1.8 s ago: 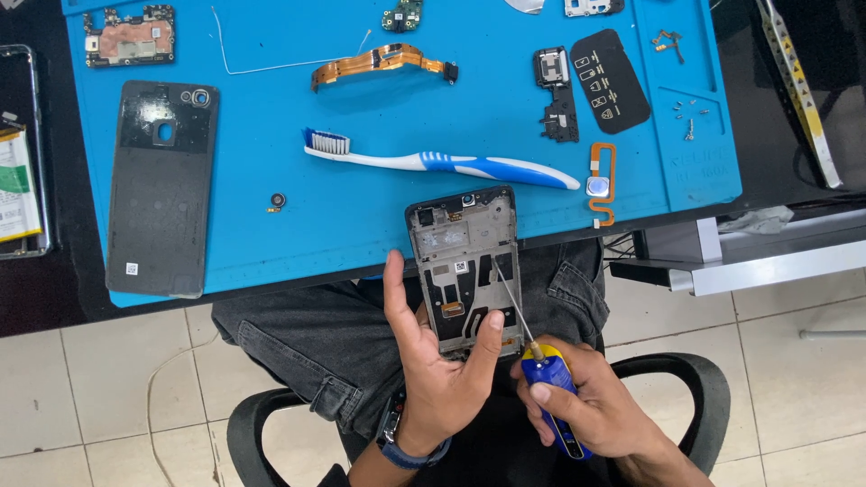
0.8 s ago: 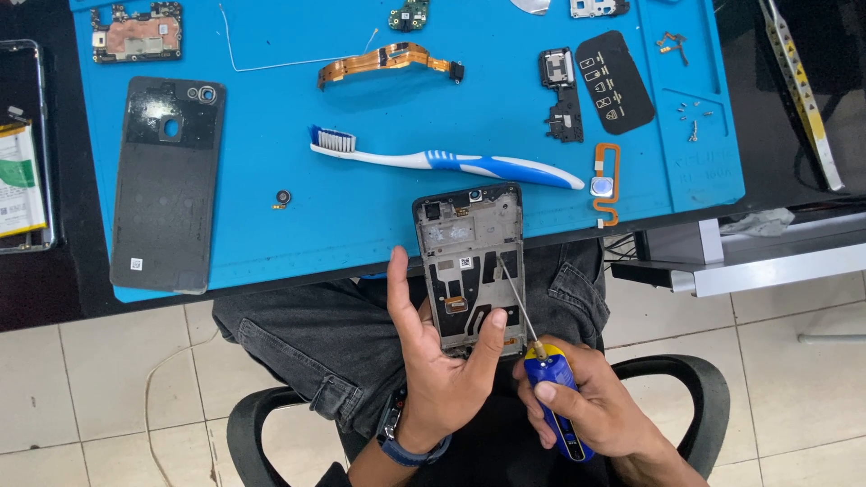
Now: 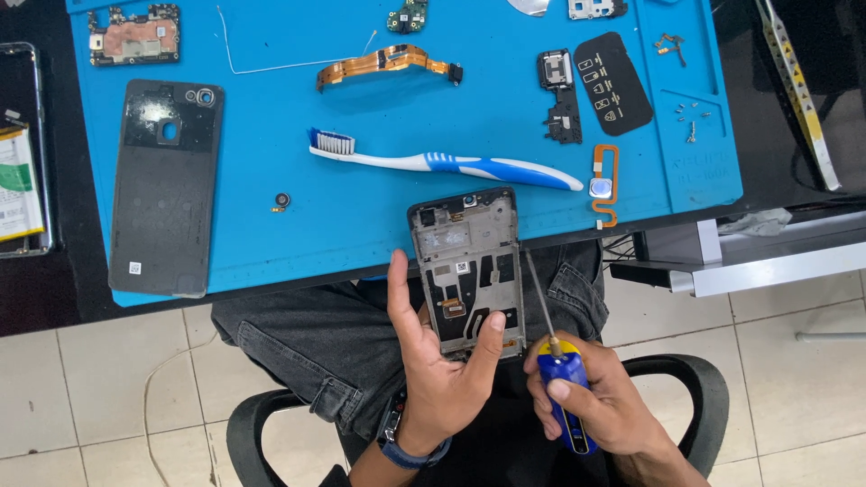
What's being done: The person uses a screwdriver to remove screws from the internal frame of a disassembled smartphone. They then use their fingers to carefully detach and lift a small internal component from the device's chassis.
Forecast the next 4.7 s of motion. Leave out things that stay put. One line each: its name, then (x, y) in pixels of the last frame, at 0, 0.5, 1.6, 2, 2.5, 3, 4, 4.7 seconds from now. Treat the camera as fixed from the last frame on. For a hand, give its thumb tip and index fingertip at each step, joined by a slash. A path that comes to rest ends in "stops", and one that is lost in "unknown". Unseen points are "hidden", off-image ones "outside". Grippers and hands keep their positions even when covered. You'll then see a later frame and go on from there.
grey smartphone chassis: (467, 275) (455, 288) (389, 294) (391, 283) (393, 275) (419, 254) (435, 224) (451, 214)
blue and yellow electric screwdriver: (567, 392) (804, 239) (771, 63) stops
silver metal opening pick: (529, 5) (529, 5) (529, 5) (529, 5) outside (429, 99) (578, 314) (452, 194)
left hand: (494, 321)/(400, 259) (483, 339)/(388, 261) (426, 390)/(325, 290) (441, 389)/(327, 277) (453, 376)/(349, 274) (477, 370)/(395, 279) (492, 308)/(432, 144) (489, 273)/(363, 188)
right hand: (548, 380)/(530, 376) (744, 252)/(849, 157) outside outside (543, 6)/outside (451, 113)/(430, 77) (577, 311)/(583, 293) (448, 197)/(459, 168)

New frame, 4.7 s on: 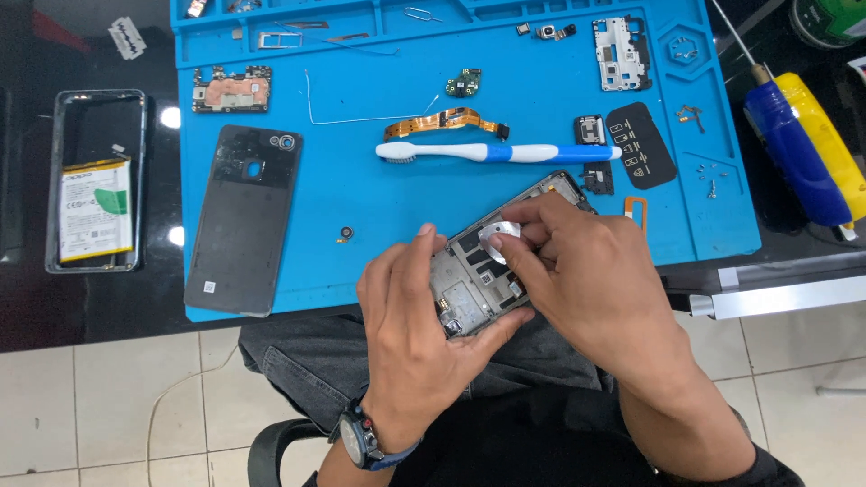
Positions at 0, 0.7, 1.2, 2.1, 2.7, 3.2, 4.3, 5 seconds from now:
grey smartphone chassis: (501, 257) (492, 256) (488, 257) (505, 265) (487, 274) (491, 281) (484, 289) (496, 278)
left hand: (531, 312)/(428, 232) (522, 316)/(427, 240) (523, 316)/(424, 242) (517, 317)/(426, 247) (511, 321)/(422, 252) (511, 322)/(426, 254) (513, 327)/(420, 259) (515, 324)/(419, 260)
right hand: (495, 241)/(505, 216) (497, 230)/(498, 228) (501, 222)/(502, 217) outside (323, 30)/(333, 33) (328, 21)/(331, 5) (344, 9)/outside (353, 17)/(358, 15)

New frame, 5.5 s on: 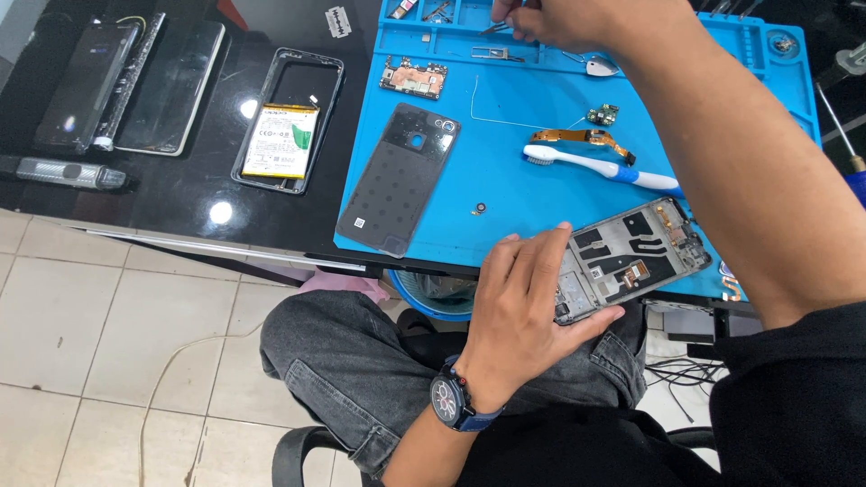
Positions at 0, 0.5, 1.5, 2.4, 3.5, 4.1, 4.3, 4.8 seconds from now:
grey smartphone chassis: (624, 258) (623, 257) (623, 288) (623, 286) (625, 284) (604, 255) stops
small thin metal blade: (495, 27) (534, 129) (624, 366) (595, 292) (593, 293) (580, 242) (574, 231) (583, 241)
left hand: (624, 309)/(566, 230) (625, 305)/(570, 237) (627, 356)/(564, 309) (623, 344)/(573, 304) (625, 346)/(575, 302) (589, 302)/(559, 259) stops
right hand: (513, 17)/(498, 16) (590, 68)/(572, 51) (644, 373)/(636, 367) (614, 300)/(607, 292) (613, 304)/(604, 295) (613, 253)/(600, 237) (591, 234)/(585, 224) (593, 236)/(587, 227)

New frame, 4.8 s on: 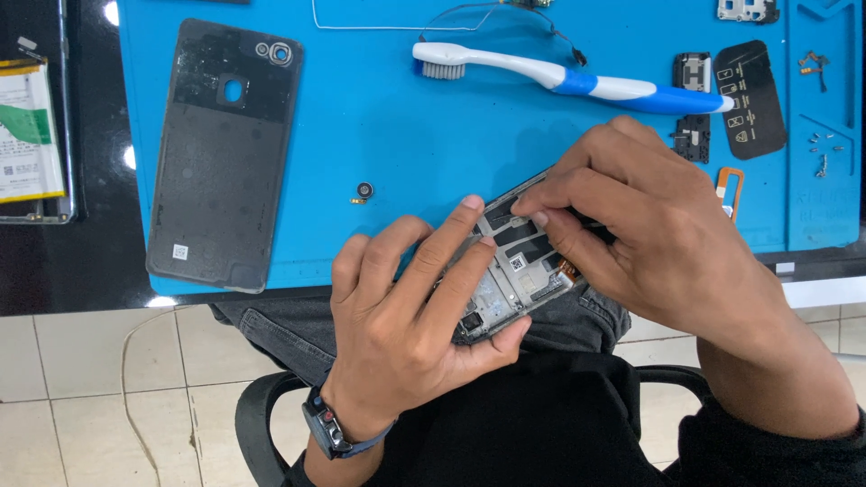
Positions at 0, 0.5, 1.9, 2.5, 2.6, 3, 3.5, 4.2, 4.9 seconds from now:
grey smartphone chassis: (541, 243) (541, 244) (542, 251) (577, 267) stops
small thin metal blade: (520, 219) (516, 206) (526, 225) (577, 393) (558, 369) (528, 314) (527, 304) (532, 303) (535, 305)
left hand: (531, 315)/(486, 250) (530, 315)/(485, 249) (529, 318)/(483, 253) (572, 363)/(488, 326) (571, 367)/(490, 328) (565, 372)/(494, 341) (570, 367)/(493, 341) (569, 364)/(500, 335) (574, 359)/(512, 336)
right hand: (533, 211)/(522, 200) (538, 211)/(525, 190) (557, 240)/(530, 224) (581, 408)/(571, 383) (565, 392)/(558, 366) (536, 349)/(532, 321) (540, 332)/(534, 304) (546, 324)/(539, 304) (550, 323)/(542, 308)

